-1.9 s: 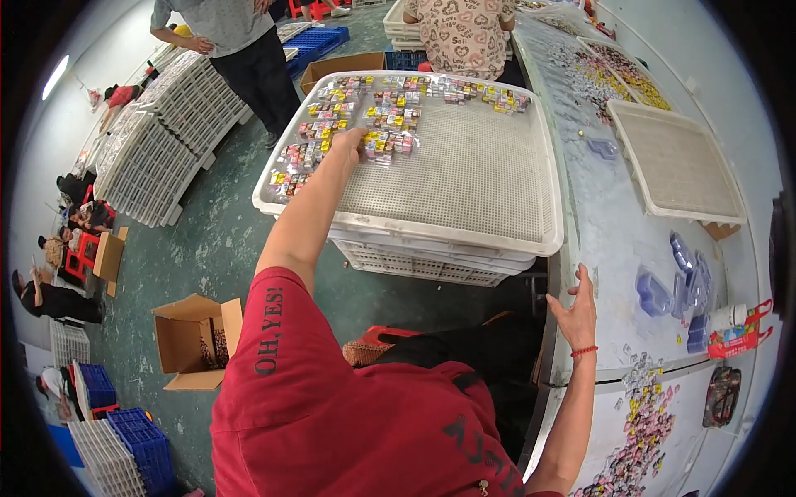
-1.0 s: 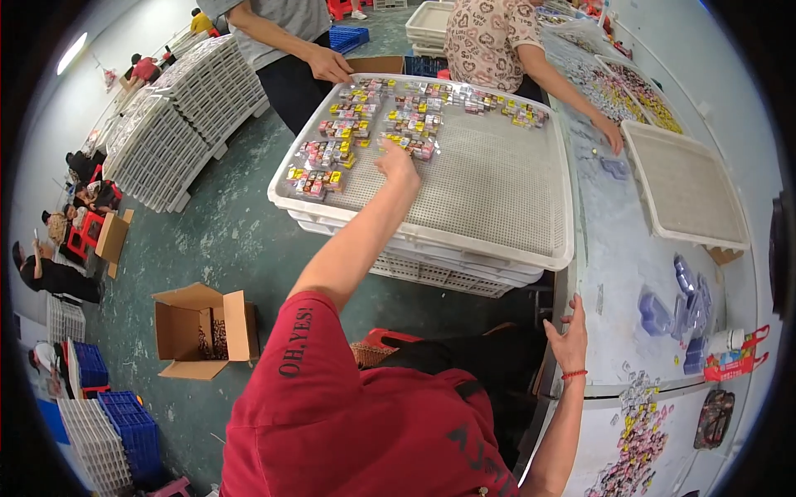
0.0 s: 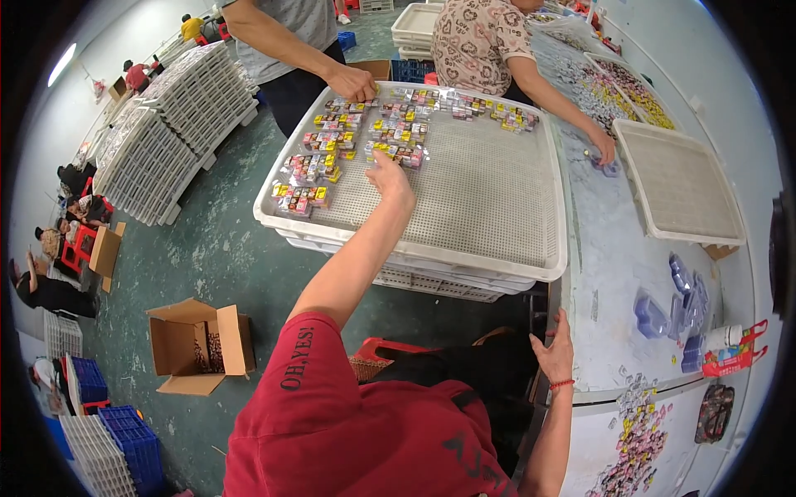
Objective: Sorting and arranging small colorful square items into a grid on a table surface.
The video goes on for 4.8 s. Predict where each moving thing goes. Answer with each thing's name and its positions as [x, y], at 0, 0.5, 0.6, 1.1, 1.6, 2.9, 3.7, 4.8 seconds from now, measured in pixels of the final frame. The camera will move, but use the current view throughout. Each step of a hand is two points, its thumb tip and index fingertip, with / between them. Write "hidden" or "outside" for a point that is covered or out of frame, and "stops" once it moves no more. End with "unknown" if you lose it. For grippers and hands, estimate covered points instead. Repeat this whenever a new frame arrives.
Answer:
clear blister pack of colorful squares (brown row, pink tiles): hidden hidden hidden [497, 189] [497, 189] [496, 192] [498, 202] [485, 218]
left hand: [370, 151]/[373, 167] [370, 147]/[367, 161] [369, 143]/[367, 156] [396, 156]/[397, 156] [398, 174]/[402, 170] [448, 200]/[450, 204] [469, 206]/[469, 210] [466, 218]/[466, 218]
right hand: [533, 339]/[563, 307] [534, 338]/[563, 307] [533, 338]/[562, 307] [533, 337]/[562, 309] [558, 297]/[570, 282] [509, 230]/[508, 222] [492, 241]/[493, 242] [485, 218]/[485, 201]

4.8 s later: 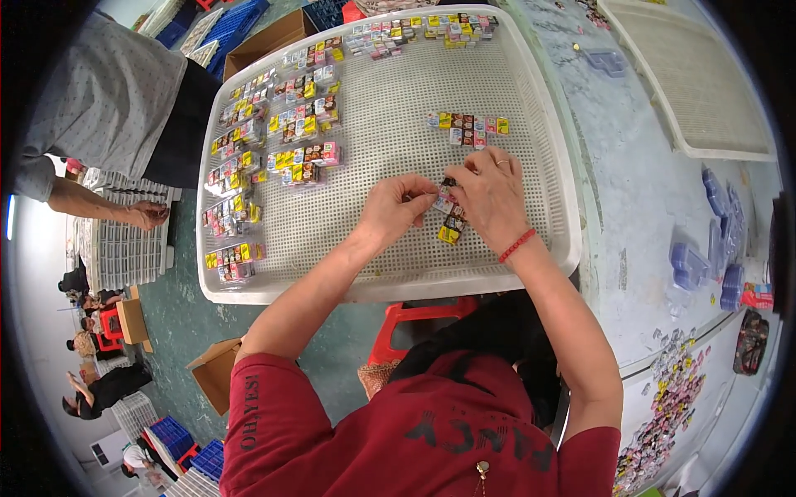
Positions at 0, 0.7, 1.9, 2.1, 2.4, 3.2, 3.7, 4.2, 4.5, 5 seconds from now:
clear blister pack of colorful squares (brown row, pink tiles): [451, 211] [452, 210] [464, 199] [464, 199] [464, 199] [464, 199] [466, 204] [459, 206] stops
left hand: [433, 200]/[434, 195] [429, 193]/[433, 185] [402, 133]/[404, 140] [395, 123]/[394, 130] [386, 122]/[381, 120] [423, 180]/[416, 172] [461, 231]/[439, 160] [446, 234]/[454, 169] stops
right hand: [459, 192]/[451, 170] [467, 194]/[466, 173] [621, 459]/[627, 455] outside outside [579, 481]/[582, 481] [643, 328]/[650, 315] [480, 203]/[478, 186] [477, 203]/[475, 188] [475, 213]/[472, 200]

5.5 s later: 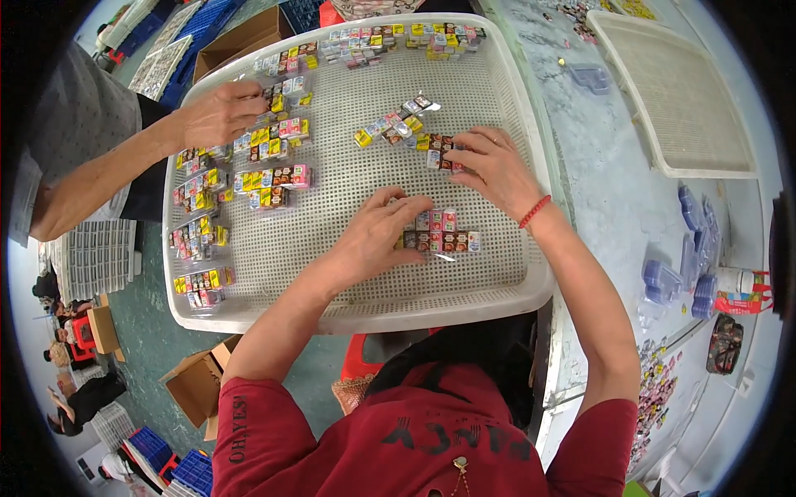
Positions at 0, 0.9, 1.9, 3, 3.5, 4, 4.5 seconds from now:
clear blister pack of colorful squares (yellow, white, brown): [396, 123] [396, 123] [381, 126] [377, 121] [377, 119] [383, 115] [383, 115]
right hand: [456, 179]/[452, 157] [468, 171]/[465, 162] [410, 136]/[393, 113] [404, 135]/[396, 117] [403, 135]/[407, 125] [442, 88]/[439, 74] [466, 119]/[467, 110]

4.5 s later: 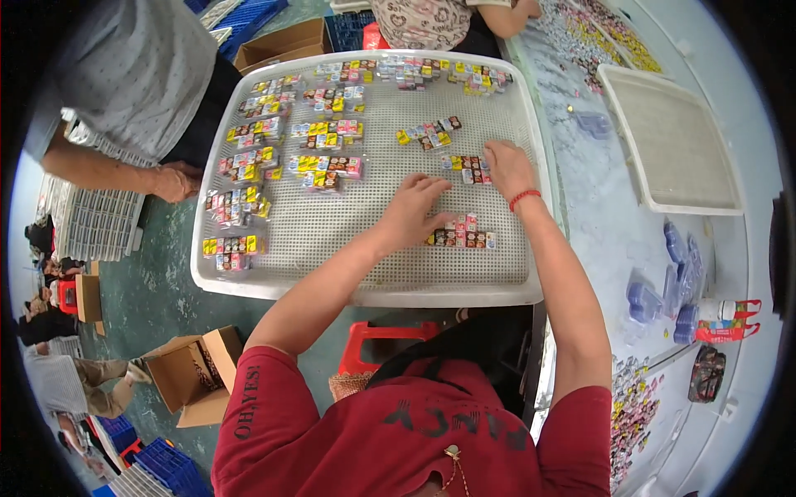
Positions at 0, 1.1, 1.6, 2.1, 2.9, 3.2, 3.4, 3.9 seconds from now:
clear blister pack of colorful squares (yellow ends): [468, 168] [498, 174] [431, 144] [459, 119] [428, 139] [431, 138] [421, 142] [384, 85]
left hand: [451, 223]/[450, 187] [445, 186]/[442, 181] [393, 133]/[410, 143] [410, 122]/[410, 100] [434, 137]/[420, 122] [438, 135]/[421, 129] [434, 137]/[411, 132] [390, 69]/[391, 89]
right hand: [486, 149]/[487, 142] [515, 168]/[515, 174] [449, 138]/[451, 144] [466, 107]/[468, 108] [451, 144]/[444, 153] [454, 145]/[446, 149] [446, 143]/[441, 147] [467, 119]/[460, 122]

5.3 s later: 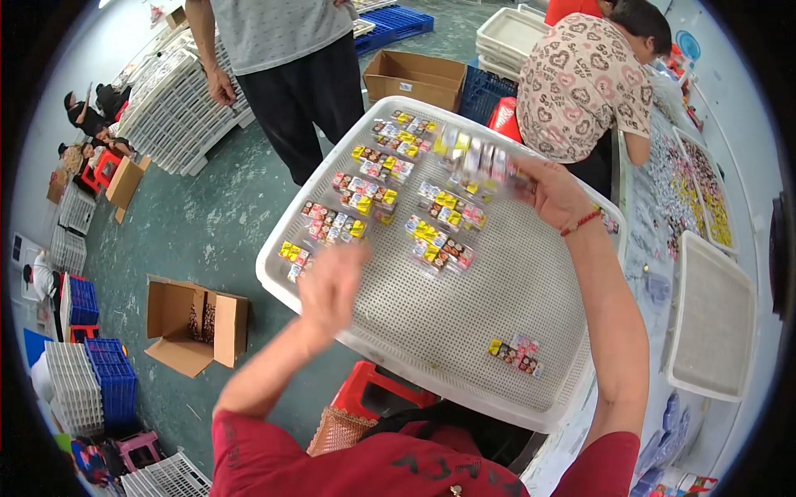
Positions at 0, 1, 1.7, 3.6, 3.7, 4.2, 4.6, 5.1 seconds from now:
clear blister pack of colorful squares (yellow ends): [476, 162] [417, 149] [401, 135] hidden hidden hidden hidden hidden
left hand: [352, 263]/[362, 256] [396, 336]/[388, 316] [396, 333]/[387, 313] [499, 324]/[496, 322] [501, 323]/[498, 323] [512, 334]/[507, 331] [509, 321]/[503, 326] [490, 308]/[493, 310]
right hand: [517, 154]/[504, 157] [446, 125]/[454, 129] [390, 129]/[418, 112] [537, 351]/[536, 351] [538, 351]/[537, 353] [543, 353]/[540, 351] [540, 357]/[532, 349] [539, 343]/[530, 336]

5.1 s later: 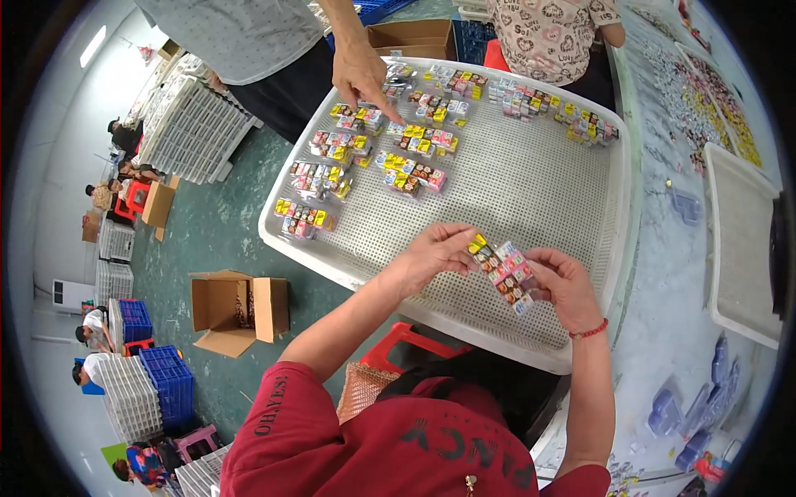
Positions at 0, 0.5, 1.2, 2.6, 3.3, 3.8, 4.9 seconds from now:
clear blister pack of colorful squares (brown row, pink tiles): [504, 272] [439, 187] [436, 107] [438, 146] [425, 139] stops
left hand: [471, 230]/[481, 235] [397, 160]/[412, 176] [402, 85]/[410, 97] [455, 126]/[455, 119] [406, 214]/[403, 161] [391, 183]/[385, 158] [368, 170]/[366, 154]
right hand: [533, 263]/[523, 257] [469, 178]/[462, 174] [457, 96]/[452, 93] [419, 148]/[410, 151] [433, 215]/[455, 169] [465, 195]/[473, 167] [412, 148]/[417, 143]

